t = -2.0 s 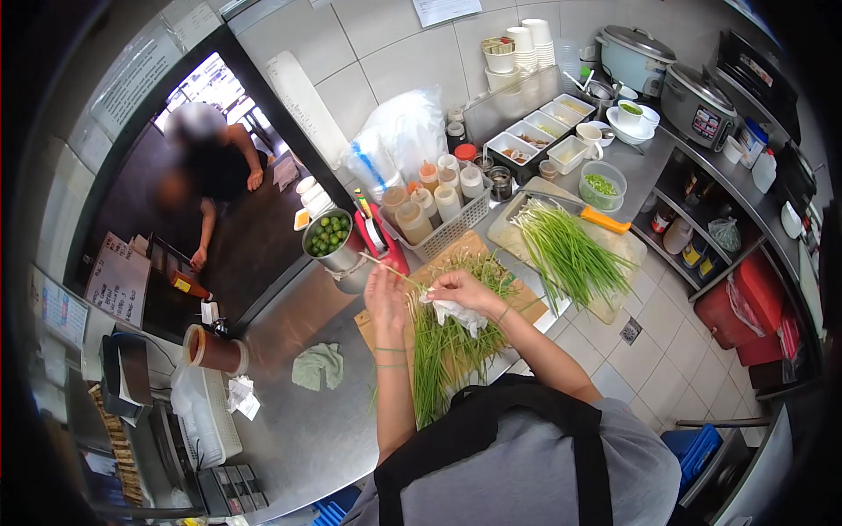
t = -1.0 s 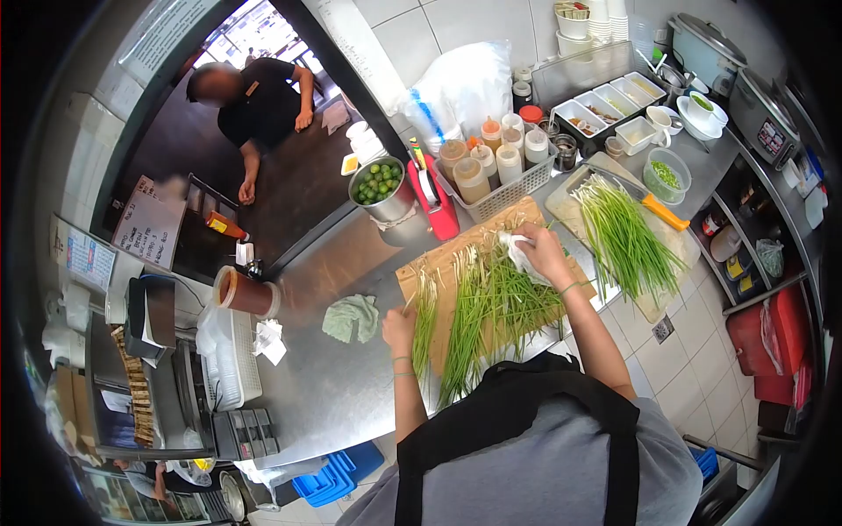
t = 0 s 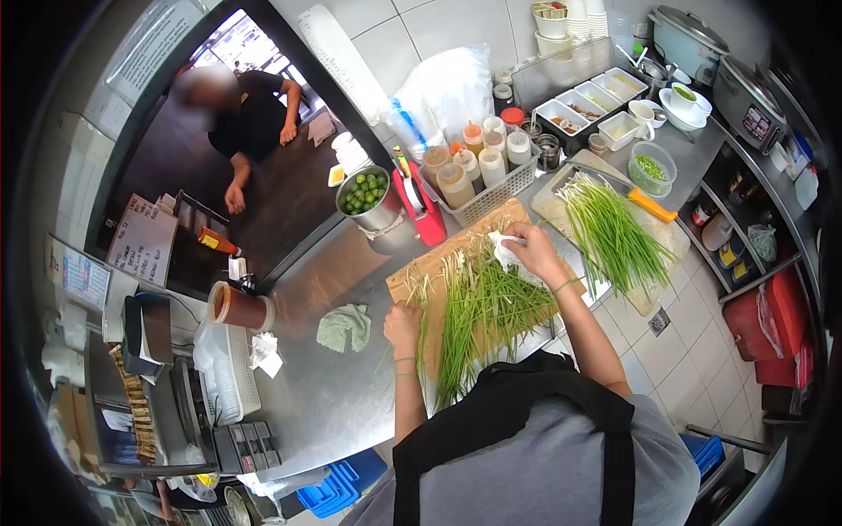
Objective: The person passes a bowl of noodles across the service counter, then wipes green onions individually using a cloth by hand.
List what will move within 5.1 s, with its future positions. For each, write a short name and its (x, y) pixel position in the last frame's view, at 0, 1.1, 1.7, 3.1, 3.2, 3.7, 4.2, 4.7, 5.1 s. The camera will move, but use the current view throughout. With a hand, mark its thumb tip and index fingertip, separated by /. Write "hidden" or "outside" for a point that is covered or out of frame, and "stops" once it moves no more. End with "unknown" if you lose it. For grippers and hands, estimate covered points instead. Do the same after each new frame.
white wiping cloth: (510, 256) (496, 279) (493, 280) (517, 231) (515, 232) (521, 233) (521, 236) (511, 255) (533, 245)
small bunch of green onions: (404, 322) (449, 275) (449, 278) (402, 330) (401, 330) (399, 319) (401, 318) (395, 303) (394, 270)
left hand: (416, 310)/(411, 309) (463, 268)/(462, 269) (462, 274)/(462, 275) (414, 319)/(406, 319) (415, 318)/(409, 317) (408, 312)/(404, 309) (406, 312)/(402, 309) (407, 294)/(405, 293) (413, 269)/(410, 269)
right hand: (506, 242)/(508, 237) (478, 257)/(478, 257) (474, 261)/(475, 259) (514, 218)/(515, 212) (514, 218)/(514, 214) (520, 219)/(520, 214) (517, 222)/(518, 216) (500, 234)/(501, 230) (525, 219)/(523, 216)

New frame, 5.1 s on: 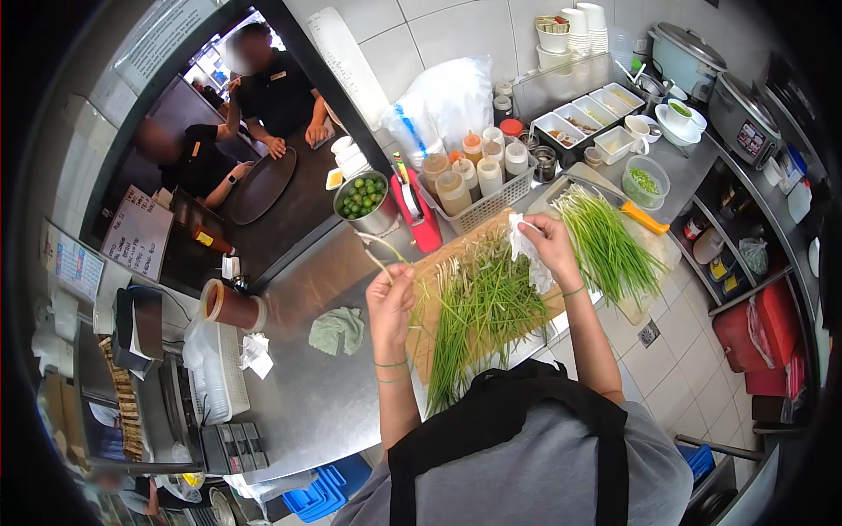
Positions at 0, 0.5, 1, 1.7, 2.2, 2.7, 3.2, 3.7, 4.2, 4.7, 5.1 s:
white wiping cloth: (529, 252) (539, 250) (524, 250) (500, 270) (507, 291) (507, 286) (498, 285) (502, 280) (501, 281) (506, 274) (499, 284)
small bunch of green onions: (393, 272) (421, 301) (390, 308) (424, 273) (466, 266) (467, 271) (465, 268) (470, 269) (468, 269) (465, 268) (471, 253)
left hand: (412, 272)/(409, 271) (448, 285)/(444, 281) (398, 298)/(394, 297) (436, 270)/(434, 266) (483, 265)/(481, 260) (482, 270)/(481, 267) (478, 266)/(480, 263) (482, 271)/(481, 267) (483, 267)/(483, 267) (474, 266)/(475, 265) (477, 253)/(479, 251)
right hand: (521, 227)/(520, 224) (535, 225)/(536, 220) (518, 228)/(517, 224) (488, 244)/(483, 245) (486, 255)/(486, 258) (493, 246)/(493, 254) (491, 254)/(486, 255) (494, 246)/(492, 248) (487, 253)/(487, 255) (503, 241)/(505, 238) (489, 259)/(489, 258)

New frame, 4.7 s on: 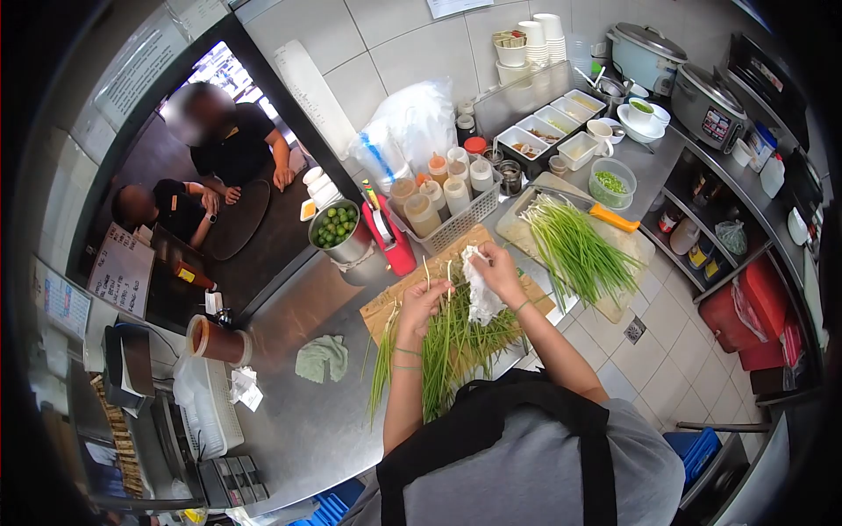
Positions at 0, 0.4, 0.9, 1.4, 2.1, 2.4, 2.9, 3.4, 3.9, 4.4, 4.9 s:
white wiping cloth: (479, 288) (472, 298) (478, 303) (483, 313) (465, 307) (468, 303) (484, 299) (485, 290) (478, 278) (481, 280) (467, 290)
small bunch of green onions: (438, 287) (442, 272) (425, 256) (361, 269) (435, 268) (439, 268) (433, 282) (431, 309) (419, 300) (411, 291) (445, 277)
left hand: (446, 284)/(448, 283) (448, 271)/(450, 269) (424, 244)/(424, 248) (330, 259)/(334, 264) (443, 267)/(442, 266) (442, 275)/(442, 273) (445, 293)/(444, 291) (434, 312)/(434, 315) (424, 300)/(428, 302) (417, 287)/(423, 284) (457, 278)/(457, 280)
right hand: (473, 257)/(475, 254) (460, 275)/(460, 274) (458, 288)/(463, 284) (473, 301)/(474, 296) (447, 288)/(449, 286) (451, 279)/(456, 281) (462, 273)/(464, 274) (476, 252)/(474, 255) (479, 241)/(475, 244) (481, 256)/(481, 234) (458, 266)/(457, 260)

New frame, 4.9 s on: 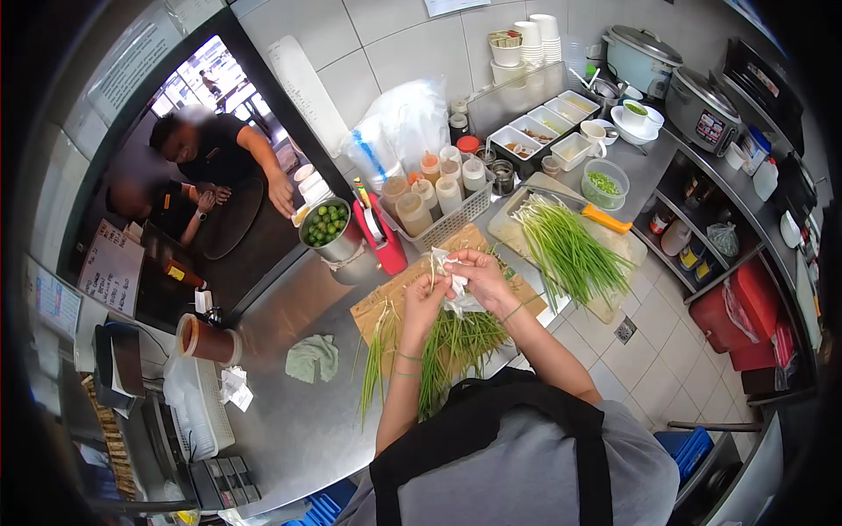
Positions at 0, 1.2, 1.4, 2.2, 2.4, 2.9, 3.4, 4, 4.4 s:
white wiping cloth: (459, 291) (457, 305) (456, 293) (477, 256) (481, 259) (485, 261) (480, 263) (483, 267) (489, 263)
small bunch of green onions: (437, 277) (360, 269) (345, 276) (362, 348) (361, 349) (356, 344) (358, 340) (364, 345) (358, 341)
left hand: (449, 278)/(450, 280) (336, 260)/(341, 256) (329, 273)/(334, 271) (368, 337)/(363, 332) (371, 340)/(367, 339) (366, 332)/(362, 331) (372, 330)/(368, 329) (379, 338)/(371, 336) (369, 334)/(363, 335)
right hand: (450, 266)/(450, 260) (445, 291)/(444, 287) (450, 271)/(451, 269) (472, 262)/(471, 250) (478, 260)/(476, 247) (479, 256)/(478, 247) (480, 254)/(479, 245) (480, 260)/(483, 252) (484, 256)/(488, 247)

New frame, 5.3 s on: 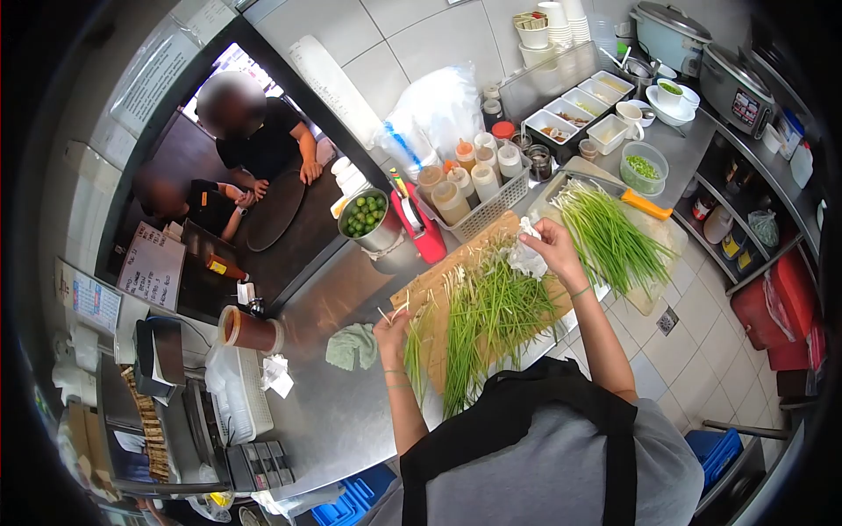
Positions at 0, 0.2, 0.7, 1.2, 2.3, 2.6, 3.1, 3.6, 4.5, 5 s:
white wiping cloth: (526, 252) (515, 252) (500, 279) (519, 259) (507, 259) (500, 274) (499, 285) (489, 278) (515, 266) (515, 270)
small bunch of green onions: (392, 320) (396, 304) (466, 271) (470, 281) (464, 266) (468, 267) (458, 267) (452, 250) (388, 266) (406, 267)
left hand: (406, 313)/(405, 312) (410, 295)/(410, 292) (487, 270)/(482, 266) (498, 283)/(486, 278) (477, 264)/(474, 257) (485, 267)/(484, 261) (477, 261)/(478, 257) (455, 245)/(458, 241) (376, 256)/(381, 251) (400, 251)/(403, 244)
right hand: (524, 239)/(529, 238) (514, 245)/(513, 243) (494, 263)/(494, 262) (524, 231)/(524, 237) (516, 254)/(508, 250) (495, 253)/(489, 257) (492, 266)/(494, 268) (481, 269)/(489, 271) (510, 242)/(509, 239) (504, 250)/(504, 246)

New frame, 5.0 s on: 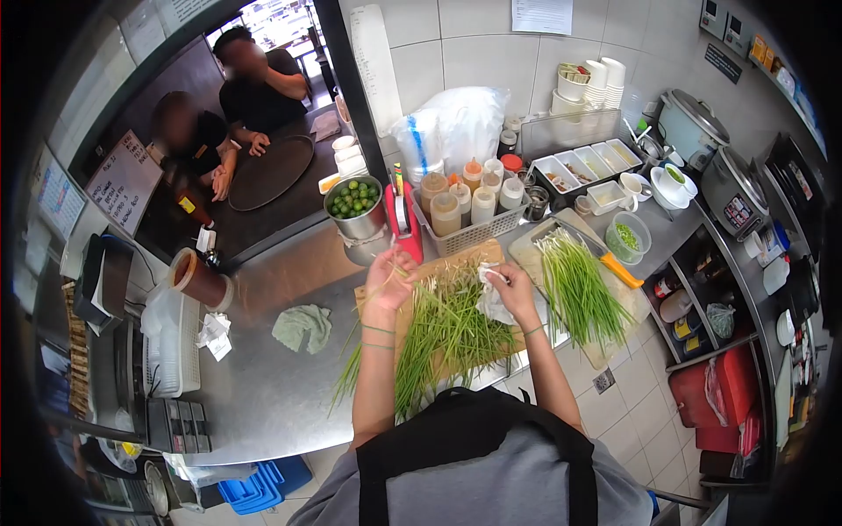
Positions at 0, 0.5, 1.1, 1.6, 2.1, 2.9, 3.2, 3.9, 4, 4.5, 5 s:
white wiping cloth: (493, 297) (487, 282) (488, 301) (493, 276) (486, 290) (512, 282) (512, 283) (421, 328) (409, 336) (414, 338) (441, 321)
small bunch of green onions: (393, 264) (560, 259) (577, 283) hidden hidden hidden hidden hidden hidden hidden hidden
green onion stalk: hidden hidden hidden hidden (366, 343) (342, 344) (355, 345) (362, 336) (367, 338) (371, 334) (369, 331)
left hand: (392, 247)/(398, 241) (558, 233)/(560, 233) (586, 272)/(566, 260) (491, 286)/(483, 268) (469, 284)/(470, 283) (366, 329)/(361, 326) (372, 335)/(366, 332) (371, 328)/(368, 323) stops
right hand: (489, 275)/(489, 271) (486, 290)/(493, 278) (488, 291)/(487, 288) (496, 270)/(493, 253) (500, 290)/(499, 290) (509, 273)/(511, 255) (510, 274)/(512, 255) (410, 315)/(405, 314) (392, 322)/(389, 323) (396, 325)/(396, 323) (425, 307)/(422, 302)

